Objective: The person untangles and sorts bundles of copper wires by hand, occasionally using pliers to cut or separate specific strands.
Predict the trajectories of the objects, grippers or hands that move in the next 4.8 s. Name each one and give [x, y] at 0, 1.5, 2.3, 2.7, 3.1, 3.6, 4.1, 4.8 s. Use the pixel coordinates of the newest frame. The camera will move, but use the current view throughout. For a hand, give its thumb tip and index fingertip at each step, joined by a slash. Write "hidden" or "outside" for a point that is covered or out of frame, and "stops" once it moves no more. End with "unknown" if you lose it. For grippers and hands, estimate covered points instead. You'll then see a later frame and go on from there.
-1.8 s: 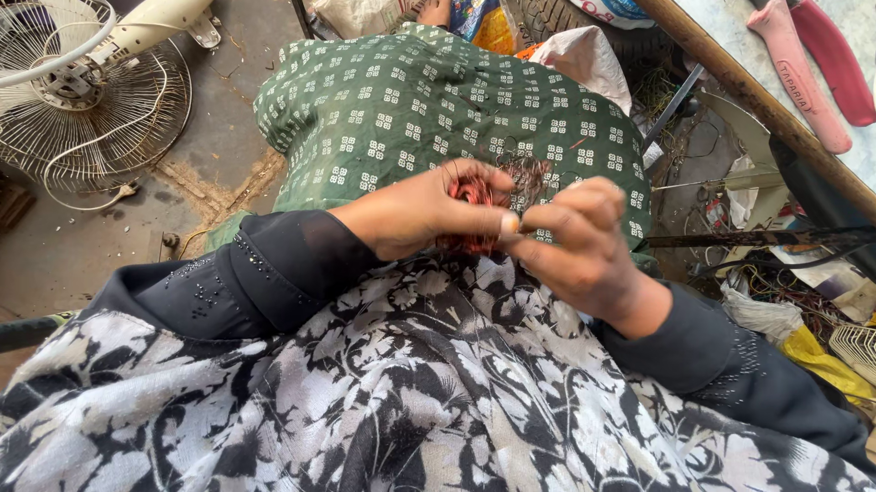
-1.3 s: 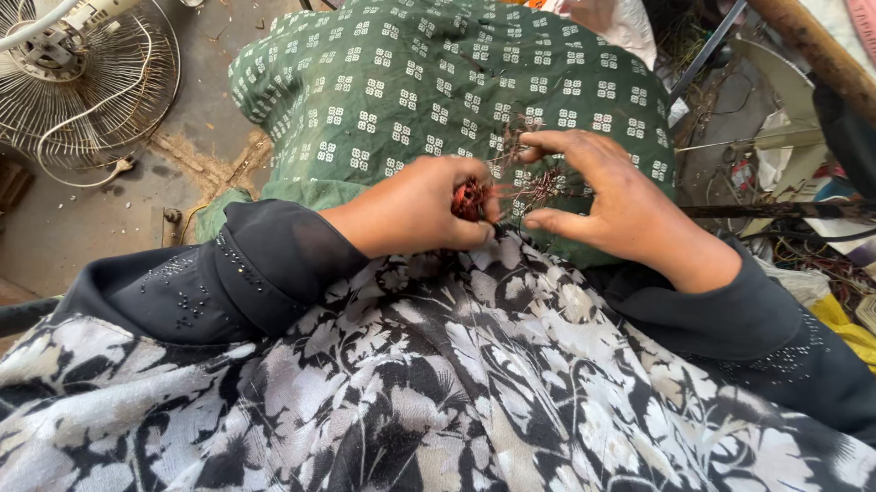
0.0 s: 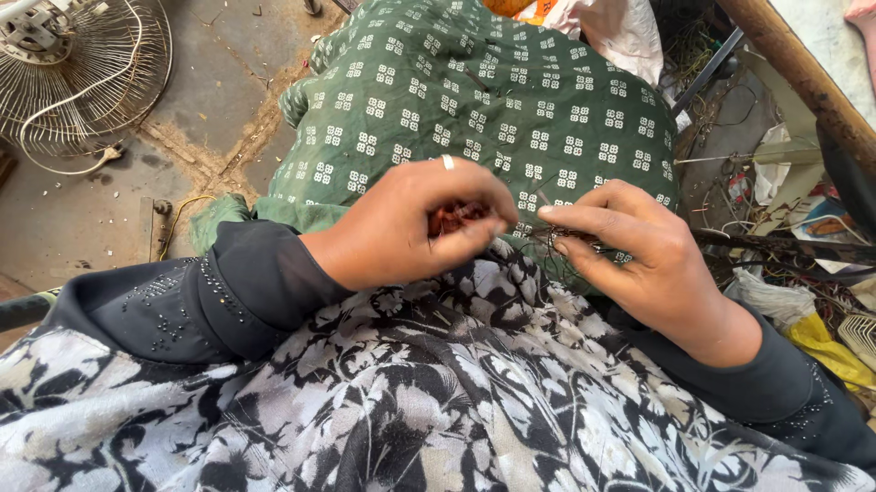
copper wire bundle: [463, 220] [451, 204] [434, 206] [438, 211] [450, 206] [463, 208] [504, 249] [536, 251]
left hand: [499, 233]/[507, 215] [496, 203]/[483, 208] [464, 166]/[458, 181] [468, 176]/[458, 189] [500, 224]/[461, 219] [488, 228]/[480, 213] [483, 261]/[505, 234] [482, 296]/[502, 289]
right hand: [566, 245]/[548, 209] [551, 232]/[545, 215] [564, 240]/[569, 230] [594, 242]/[585, 238] [540, 252]/[544, 215] [539, 235]/[533, 206] [555, 226]/[539, 192] [648, 131]/[648, 140]

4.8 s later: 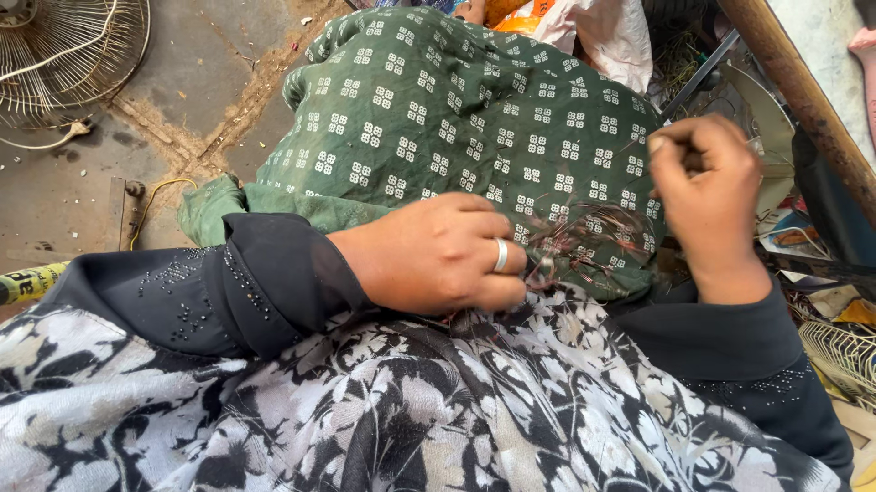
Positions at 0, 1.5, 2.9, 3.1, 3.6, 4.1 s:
copper wire bundle: [547, 253] [446, 193] [489, 202] [490, 203] [482, 188] [469, 167]
pink-handled pliers: [866, 57] [866, 57] [866, 57] [866, 57] [868, 31] [571, 281]
left hand: [490, 296]/[512, 290] [482, 147]/[482, 166] [464, 208]/[477, 200] [464, 209]/[482, 202] [470, 201]/[486, 184] [470, 181]/[473, 162]
right hand: [655, 138]/[654, 146] [582, 212]/[550, 195] [587, 198]/[583, 170] outside outside [553, 298]/[548, 263]

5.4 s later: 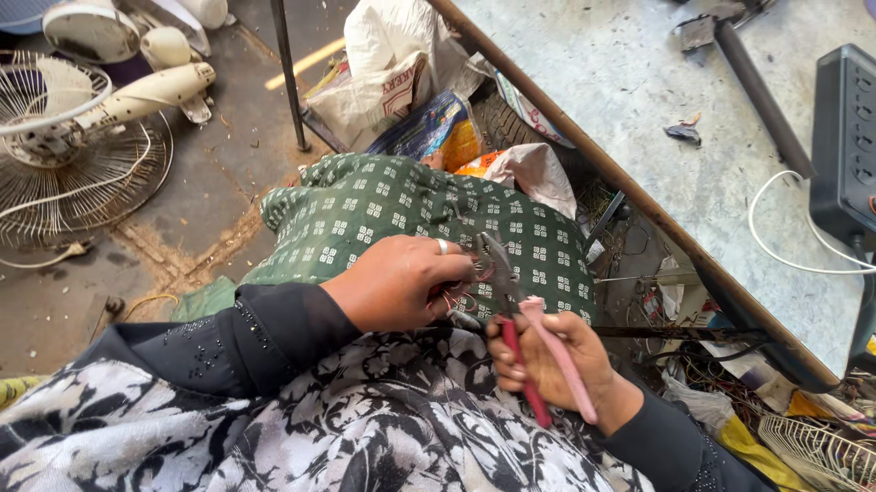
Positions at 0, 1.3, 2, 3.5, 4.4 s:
copper wire bundle: [463, 280] [467, 273] [461, 292] [467, 318] [451, 289]
pink-handled pliers: [523, 321] [515, 329] stops
left hand: [459, 294]/[465, 282] [462, 324]/[478, 309] [486, 312]/[469, 294] [483, 328]/[467, 312] [492, 298]/[461, 299]
right hand: [546, 315]/[492, 330] [517, 343]/[478, 335] [511, 350]/[473, 336] [514, 349]/[504, 344] [488, 368]/[477, 357]

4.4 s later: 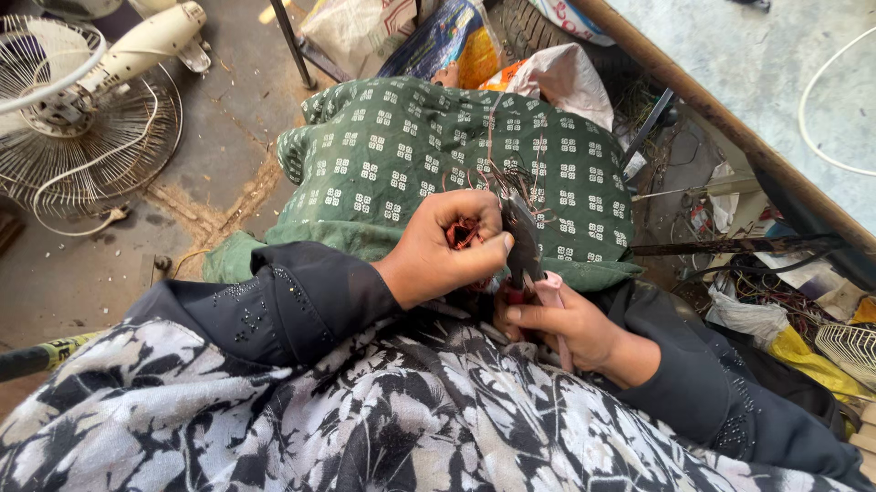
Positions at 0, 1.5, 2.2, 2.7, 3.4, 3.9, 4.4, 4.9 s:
copper wire bundle: [465, 235] [424, 159] [449, 203] [436, 213] [448, 222] [467, 236] [428, 225] [441, 225]
pink-handled pliers: [531, 276] [835, 58] hidden hidden hidden hidden hidden hidden
left hand: [510, 241]/[476, 244] [452, 152]/[434, 152] [479, 216]/[458, 206] [463, 212]/[447, 203] [482, 243]/[456, 223] [487, 270]/[483, 251] [469, 213]/[482, 211] [477, 233]/[475, 218]
right hand: [513, 314]/[501, 303] [827, 109]/[831, 90] [525, 229]/[519, 206] [572, 196]/[564, 204] [519, 257]/[501, 209] [524, 250]/[524, 231] [582, 194]/[589, 188] [563, 224]/[573, 204]

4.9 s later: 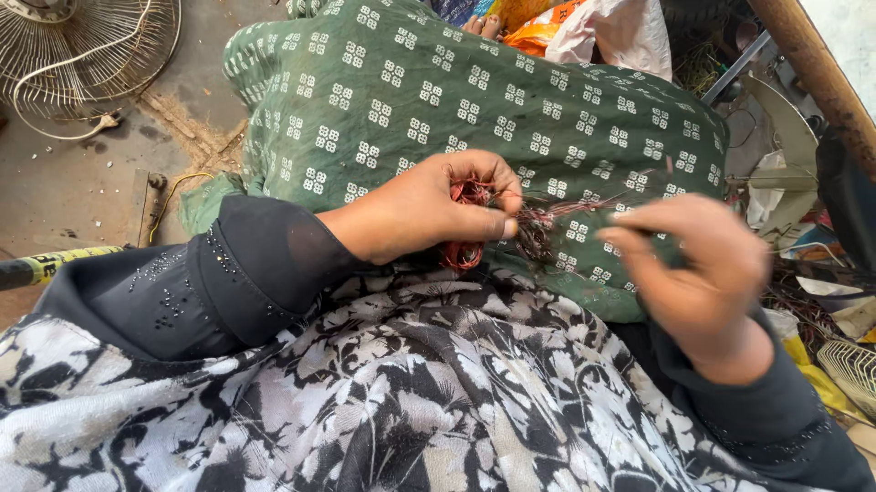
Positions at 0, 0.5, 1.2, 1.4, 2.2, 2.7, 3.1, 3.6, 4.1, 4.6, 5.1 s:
copper wire bundle: [468, 216] [466, 215] [448, 215] [452, 218] [465, 237] [461, 229] [479, 226] [490, 239] [477, 241] [473, 240] [483, 242]
left hand: [510, 232]/[510, 212] [506, 219]/[484, 194] [502, 149]/[477, 175] [516, 204]/[498, 182] [509, 215]/[507, 221] [497, 183]/[497, 207] [519, 228]/[506, 221] [517, 264]/[524, 236] [507, 251]/[511, 233] [505, 234]/[506, 218] [517, 258]/[524, 230]
right hand: [615, 230]/[633, 209] [558, 230]/[566, 197] [555, 247]/[561, 235] [596, 229]/[586, 226] [525, 272]/[520, 234] [592, 222]/[578, 206] [579, 243]/[568, 229] [541, 258]/[534, 244] [678, 205]/[693, 194] [648, 241]/[618, 226] [563, 235]/[561, 230]

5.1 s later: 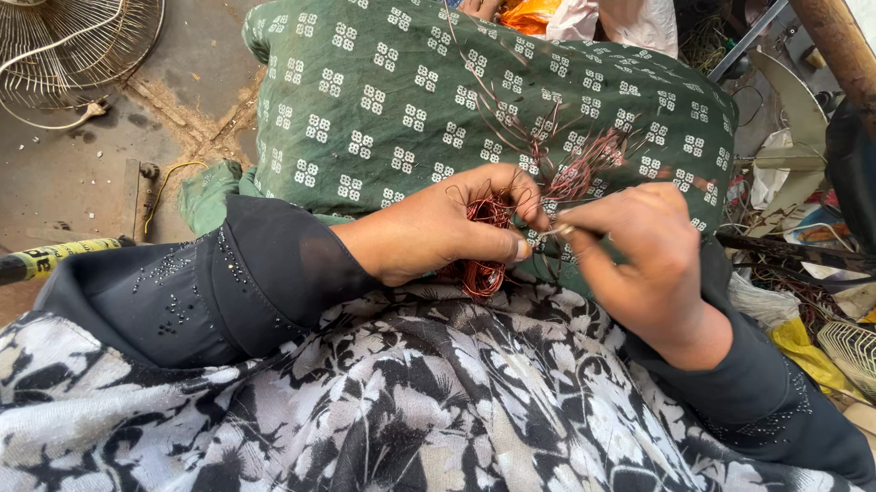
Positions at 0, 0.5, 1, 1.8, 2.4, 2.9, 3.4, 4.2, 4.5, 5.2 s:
copper wire bundle: [487, 235] [472, 233] [460, 215] [457, 194] [476, 226] [473, 223] [477, 222] [477, 225] [443, 172] [250, 51]
left hand: [522, 252]/[530, 223] [525, 212]/[508, 200] [498, 157]/[499, 154] [495, 142]/[487, 154] [520, 199]/[538, 196] [530, 210]/[528, 206] [522, 192]/[522, 196] [525, 212]/[525, 199] [476, 115]/[486, 121] outside
right hand: [569, 228]/[568, 223] [673, 175]/[665, 174] [709, 164]/[747, 93] [549, 254]/[541, 245] [590, 192]/[602, 192] [569, 211]/[568, 194] [586, 202]/[598, 188] [561, 221]/[540, 181] [583, 217]/[588, 130] [706, 225]/[684, 228]

